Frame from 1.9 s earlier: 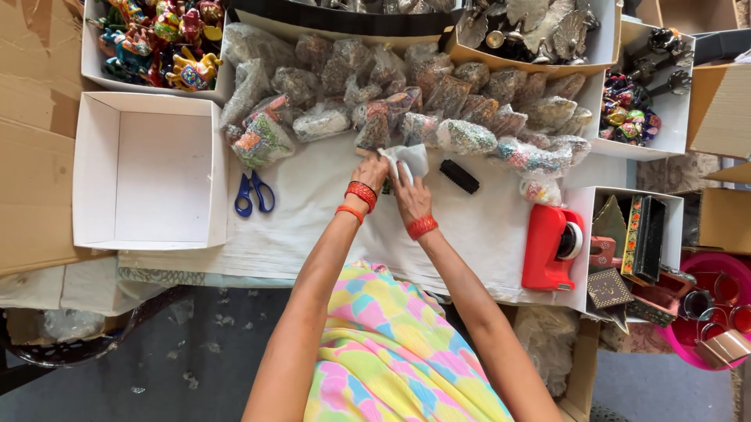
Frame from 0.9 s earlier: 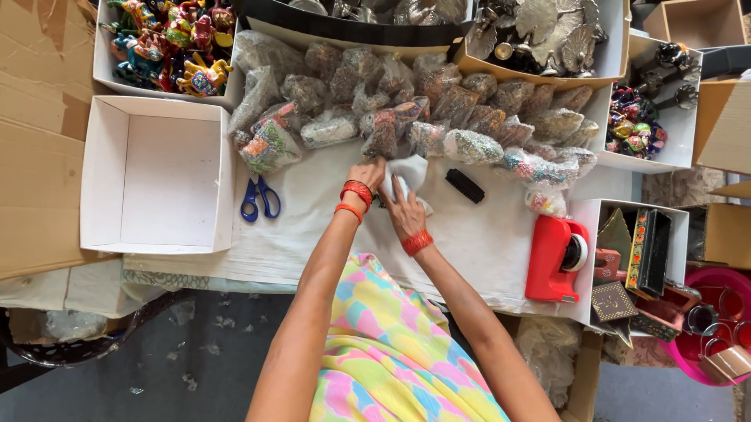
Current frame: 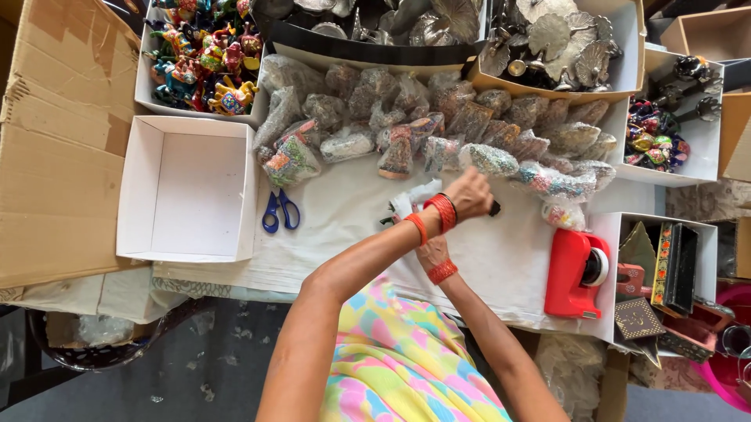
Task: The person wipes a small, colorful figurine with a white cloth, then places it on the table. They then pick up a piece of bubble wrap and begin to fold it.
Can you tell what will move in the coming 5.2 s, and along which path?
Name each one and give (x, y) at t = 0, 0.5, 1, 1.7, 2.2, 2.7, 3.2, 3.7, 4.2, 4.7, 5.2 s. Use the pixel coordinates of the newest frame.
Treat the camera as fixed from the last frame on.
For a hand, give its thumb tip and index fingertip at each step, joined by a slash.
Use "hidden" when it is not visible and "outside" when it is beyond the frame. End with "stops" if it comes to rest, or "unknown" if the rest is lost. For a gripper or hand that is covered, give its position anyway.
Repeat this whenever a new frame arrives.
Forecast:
small green painted elephant figurine: (392, 217) (399, 222) (394, 213) (401, 202) (404, 203) (405, 211) (406, 216) (416, 222) (404, 213) (399, 188) (409, 193)
white wiping cloth: (414, 199) (422, 202) (411, 196) (420, 199) (422, 203) (421, 195) (425, 234) (435, 239) (424, 208) (415, 214) (420, 223)
left hand: (479, 198)/(473, 194) (392, 209)/(400, 200) (394, 211)/(394, 201) (401, 207)/(397, 204) (399, 204)/(398, 204) (396, 204)/(394, 203) (394, 218)/(387, 206) (419, 220)/(405, 210) (409, 205)/(411, 214) (397, 183)/(397, 183) (405, 194)/(408, 182)
right hand: (414, 233)/(410, 215) (425, 238)/(401, 214) (417, 235)/(404, 206) (420, 229)/(411, 203) (419, 240)/(412, 209) (424, 219)/(421, 189) (432, 263)/(428, 244) (452, 245)/(445, 242) (419, 235)/(422, 211) (425, 236)/(421, 217) (425, 243)/(432, 224)

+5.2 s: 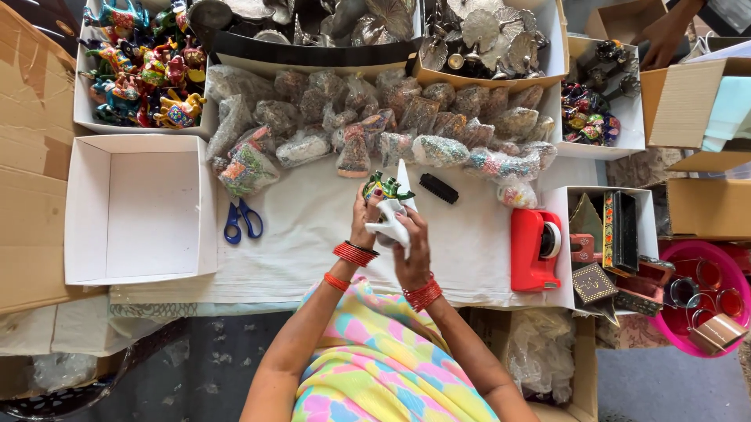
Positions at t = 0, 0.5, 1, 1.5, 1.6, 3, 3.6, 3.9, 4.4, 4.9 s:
small green painted elephant figurine: (380, 190) (386, 194) (381, 202) (385, 199) (385, 202) (393, 212) (402, 223) (391, 239) (382, 236) (353, 219)
white wiping cloth: (394, 216) (403, 217) (403, 215) (396, 214) (411, 212) (435, 215) (442, 210) (399, 214) (404, 232) (379, 244)
left hand: (377, 192)/(379, 181) (386, 198)/(382, 187) (382, 201)/(381, 191) (377, 199)/(379, 195) (381, 202)/(382, 193) (385, 226)/(381, 195) (391, 238)/(397, 205) (380, 214)/(396, 201) (381, 213)/(387, 213) (345, 199)/(364, 209)
right hand: (401, 235)/(406, 216) (409, 223)/(399, 213) (406, 218)/(401, 210) (397, 228)/(402, 214) (409, 216)/(407, 204) (460, 202)/(440, 192) (476, 214)/(454, 198) (413, 209)/(405, 181) (405, 237)/(421, 219) (389, 247)/(390, 242)

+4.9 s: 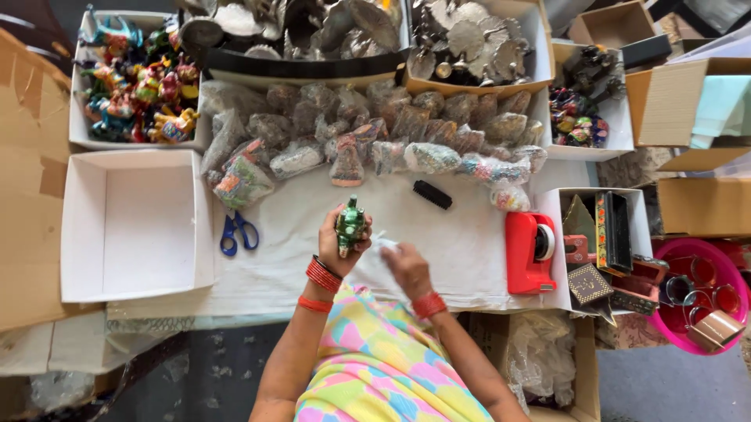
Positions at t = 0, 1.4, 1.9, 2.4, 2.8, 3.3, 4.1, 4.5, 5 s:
small green painted elephant figurine: (350, 226) (362, 245) (359, 253) (361, 255) (357, 249) (354, 251) (365, 244) stops
white wiping cloth: (378, 250) (462, 237) stops
sheet of bubble wrap: hidden hidden hidden hidden hidden hidden (513, 303) (443, 232) (399, 223)
left hand: (342, 206)/(361, 216) (353, 236)/(340, 231) (349, 243)/(338, 240) (351, 246)/(339, 242) (348, 246)/(340, 244) (347, 244)/(339, 244) (437, 281)/(432, 245) (428, 251)/(429, 238) (405, 232)/(418, 237)
right hand: (387, 253)/(388, 248) (585, 395)/(602, 406) unknown

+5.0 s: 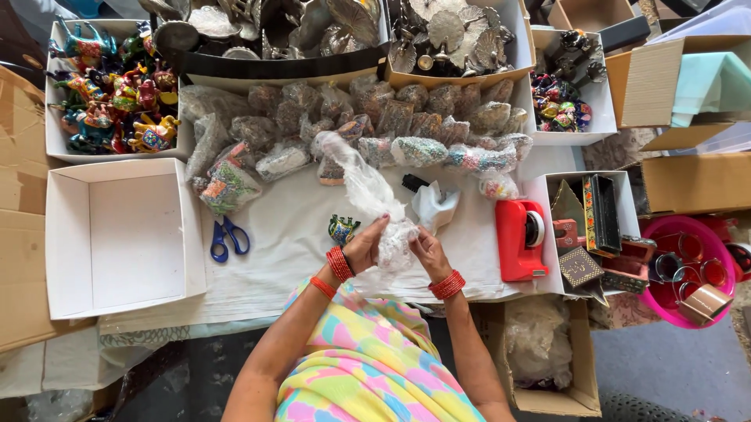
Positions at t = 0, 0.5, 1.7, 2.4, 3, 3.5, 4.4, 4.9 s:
sheet of bubble wrap: (378, 211) (375, 218) (373, 225) (402, 274) (318, 225) (310, 233) (304, 228) (327, 251)
crumpled wad of plastic wrap: hidden hidden (439, 203) (555, 289) (533, 329) hidden hidden hidden
left hand: (385, 219)/(398, 223) (355, 199)/(365, 213) (398, 253)/(400, 235) (397, 256)/(396, 251) (357, 239)/(365, 213) (363, 257)/(380, 211) (382, 268)/(387, 237) (380, 253)/(377, 257)
right hand: (413, 242)/(411, 221) (421, 243)/(423, 222) (468, 222)/(465, 214) (572, 316)/(576, 321) (502, 311)/(505, 317) (478, 294)/(481, 301) (404, 247)/(399, 245) (402, 253)/(398, 248)

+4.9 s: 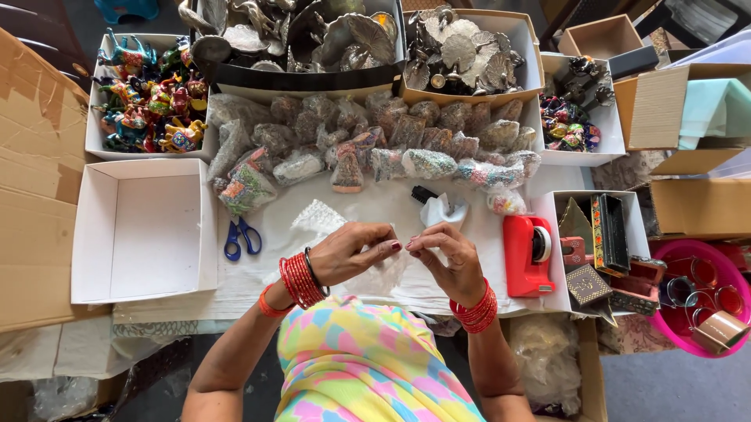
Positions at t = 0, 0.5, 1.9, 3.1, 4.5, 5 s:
sheet of bubble wrap: (346, 244) (368, 257) (339, 230) (339, 228) (336, 223) (339, 220)
left hand: (397, 246)/(393, 252) (398, 237)/(394, 250) (413, 248)/(408, 253) (411, 224)/(403, 231) (415, 226)/(404, 225) (401, 217)/(388, 208)
right hand: (417, 251)/(414, 245) (415, 250)/(420, 251) (420, 254)/(434, 248) (426, 252)/(428, 258) (428, 249)/(460, 253) (441, 238)/(439, 218)

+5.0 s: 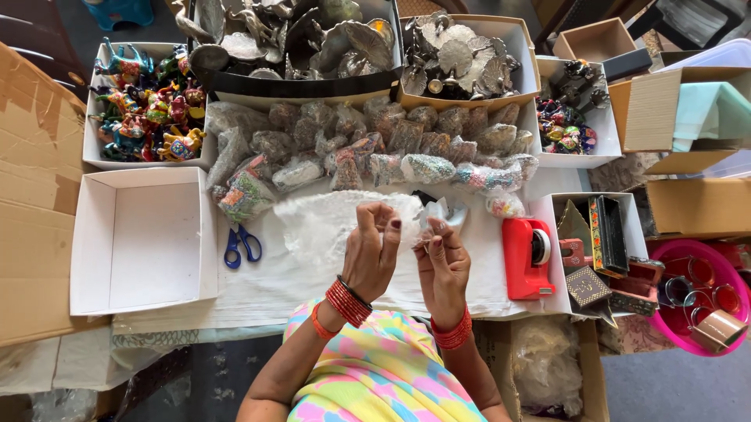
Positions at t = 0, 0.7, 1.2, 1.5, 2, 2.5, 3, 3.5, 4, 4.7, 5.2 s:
sheet of bubble wrap: (336, 225) (332, 233) (330, 233) (337, 229) (336, 238) (362, 241) (353, 221) (347, 222) (350, 237) (340, 227) (294, 223)
left hand: (398, 220)/(385, 212) (386, 214)/(377, 218) (376, 213)/(369, 217) (413, 237)/(391, 217) (404, 245)/(405, 229) (352, 212)/(345, 212) (386, 231)/(371, 217) (403, 250)/(387, 225) (403, 251)/(406, 241) (386, 233)/(389, 232) (329, 212)/(327, 214)
right hand: (438, 241)/(435, 221) (434, 245)/(433, 236) (444, 245)/(434, 240) (453, 246)/(433, 229) (438, 239)/(437, 229) (458, 232)/(457, 228) (453, 236)/(443, 227) (454, 238)/(436, 235) (456, 237)/(440, 241) (442, 242)/(432, 251) (465, 240)/(460, 245)

